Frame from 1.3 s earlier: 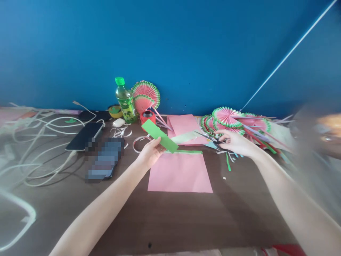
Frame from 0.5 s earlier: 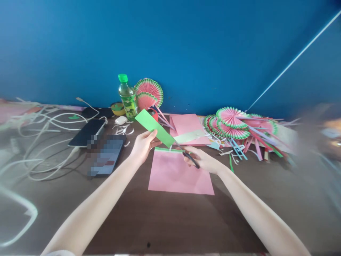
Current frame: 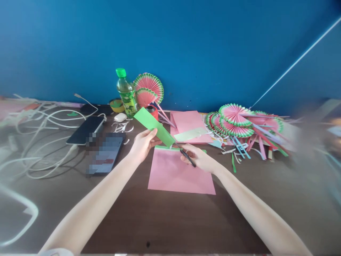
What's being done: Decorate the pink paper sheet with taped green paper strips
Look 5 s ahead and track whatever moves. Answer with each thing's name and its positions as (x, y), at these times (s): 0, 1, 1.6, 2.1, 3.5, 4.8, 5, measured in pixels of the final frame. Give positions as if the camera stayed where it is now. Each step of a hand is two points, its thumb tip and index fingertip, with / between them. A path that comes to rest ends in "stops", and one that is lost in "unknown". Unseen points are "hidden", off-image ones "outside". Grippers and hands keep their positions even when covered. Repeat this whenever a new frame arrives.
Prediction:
wide green paper piece: (155, 127) (156, 127) (158, 130) (167, 138) (169, 144) (172, 150) (172, 153)
left hand: (159, 130)/(160, 132) (159, 131)/(161, 131) (162, 133)/(162, 134) (170, 140)/(170, 140) (168, 138)/(169, 138) (168, 136)/(171, 139) (170, 139)/(172, 141)
right hand: (181, 158)/(174, 146) (182, 158)/(174, 151) (181, 158)/(174, 153) (180, 159)/(173, 151) (178, 161)/(172, 155) stops

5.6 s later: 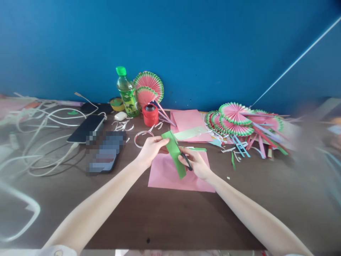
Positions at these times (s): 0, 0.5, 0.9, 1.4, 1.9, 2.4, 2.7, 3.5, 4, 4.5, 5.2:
wide green paper piece: (174, 154) (174, 154) (174, 154) (174, 156) (151, 136) (154, 130) (157, 128) (169, 135) stops
black-handled scissors: (181, 154) (181, 154) (182, 154) (181, 152) (215, 156) (234, 155) (241, 163) stops
thin green paper strip: hidden hidden hidden hidden (181, 149) (181, 149) (181, 149) (180, 154) (181, 162) stops
white tape roll: (142, 139) (142, 139) (142, 139) (142, 139) (142, 139) (142, 139) (142, 139) (142, 139) (146, 141) (149, 142) (178, 146)
left hand: (171, 139)/(173, 142) (171, 140)/(173, 143) (171, 140)/(173, 143) (170, 141)/(169, 144) (149, 129)/(149, 127) (149, 125)/(148, 123) (151, 122)/(150, 120) (158, 128)/(155, 126) (151, 152)/(152, 148) (150, 151)/(152, 145) (181, 155)/(179, 140)
right hand: (177, 158)/(172, 150) (177, 159)/(172, 151) (176, 160)/(172, 152) (178, 158)/(173, 154) (216, 163)/(208, 153) (237, 156)/(225, 146) (209, 148)/(209, 151) (197, 159)/(194, 159) (198, 161)/(198, 164) (193, 159)/(195, 159) (186, 148)/(176, 140)

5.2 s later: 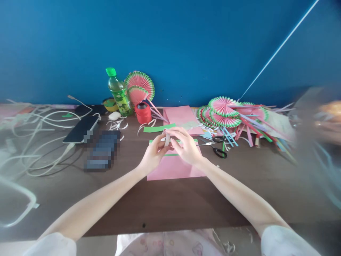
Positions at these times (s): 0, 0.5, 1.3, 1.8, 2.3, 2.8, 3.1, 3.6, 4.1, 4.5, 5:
black-handled scissors: (213, 144) (213, 144) (213, 144) (213, 145) (212, 146) (219, 144) (216, 139) (190, 153) (189, 153) (193, 152) (196, 152)
white tape roll: (167, 139) (164, 139) (160, 141) (157, 138) (156, 137) (156, 138) (158, 137) (159, 146) stops
left hand: (170, 147)/(169, 134) (168, 147)/(168, 136) (164, 143)/(164, 139) (156, 134)/(155, 134) (156, 136)/(156, 135) (157, 137)/(157, 136) (159, 139)/(157, 138) (166, 149)/(165, 146) (166, 150)/(166, 146) (166, 150)/(166, 143) (163, 149)/(164, 144)
right hand: (174, 140)/(164, 133) (174, 143)/(167, 141) (181, 132)/(186, 135) (218, 149)/(214, 140) (223, 148)/(212, 143) (221, 151)/(219, 145) (219, 146)/(211, 142) (200, 162)/(187, 157) (198, 162)/(186, 157) (201, 161)/(190, 158) (206, 159)/(194, 154)

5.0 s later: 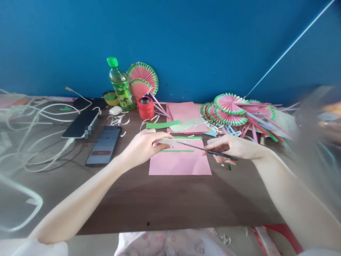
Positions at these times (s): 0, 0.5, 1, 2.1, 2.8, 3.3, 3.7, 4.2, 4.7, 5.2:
black-handled scissors: (205, 150) (209, 153) (204, 153) (204, 152) (206, 152) (206, 154) (204, 153) (204, 152) (205, 154) (210, 156)
right hand: (215, 158)/(200, 153) (218, 162)/(204, 158) (214, 163)/(201, 159) (212, 162)/(200, 158) (215, 162)/(203, 158) (216, 165)/(204, 162) (213, 163)/(200, 159) (212, 164)/(199, 158) (214, 167)/(199, 160) (217, 167)/(205, 164)

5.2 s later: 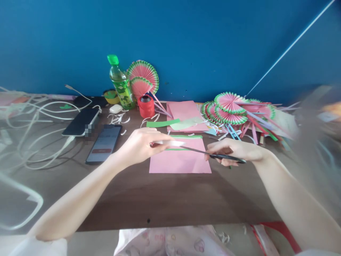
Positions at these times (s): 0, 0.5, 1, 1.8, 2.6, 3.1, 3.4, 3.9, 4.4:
black-handled scissors: (209, 154) (206, 152) (205, 153) (204, 152) (204, 153) (211, 156) (220, 134) (214, 137) (214, 139)
white tape roll: (164, 144) (165, 145) (165, 145) (164, 146) (165, 146) (165, 146) (162, 140) (172, 131) (171, 132)
left hand: (170, 146)/(174, 142) (172, 148)/(176, 143) (171, 149)/(174, 143) (169, 148)/(174, 143) (170, 149)/(175, 144) (168, 145)/(170, 145) (166, 137)/(167, 139) (170, 135)/(171, 128) (173, 142)/(173, 138)
right hand: (217, 165)/(205, 162) (213, 163)/(201, 160) (213, 164)/(201, 160) (211, 162)/(200, 159) (214, 165)/(202, 160) (220, 164)/(209, 162) (219, 141)/(216, 141) (217, 142)/(215, 132) (182, 133)/(181, 132)

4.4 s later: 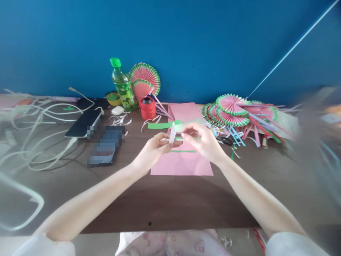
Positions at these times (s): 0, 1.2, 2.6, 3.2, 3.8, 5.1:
white tape roll: (173, 134) (165, 137) (165, 135) (168, 137) (167, 138) (173, 140)
left hand: (175, 144)/(175, 140) (167, 135)/(166, 140) (172, 141)/(171, 132) (173, 142)/(173, 131) (169, 138)/(174, 133) (170, 146)/(180, 142)
right hand: (184, 135)/(182, 134) (173, 142)/(172, 145) (173, 145)/(173, 146) (177, 141)/(174, 137) (177, 141)/(175, 138) (190, 125)/(194, 121)

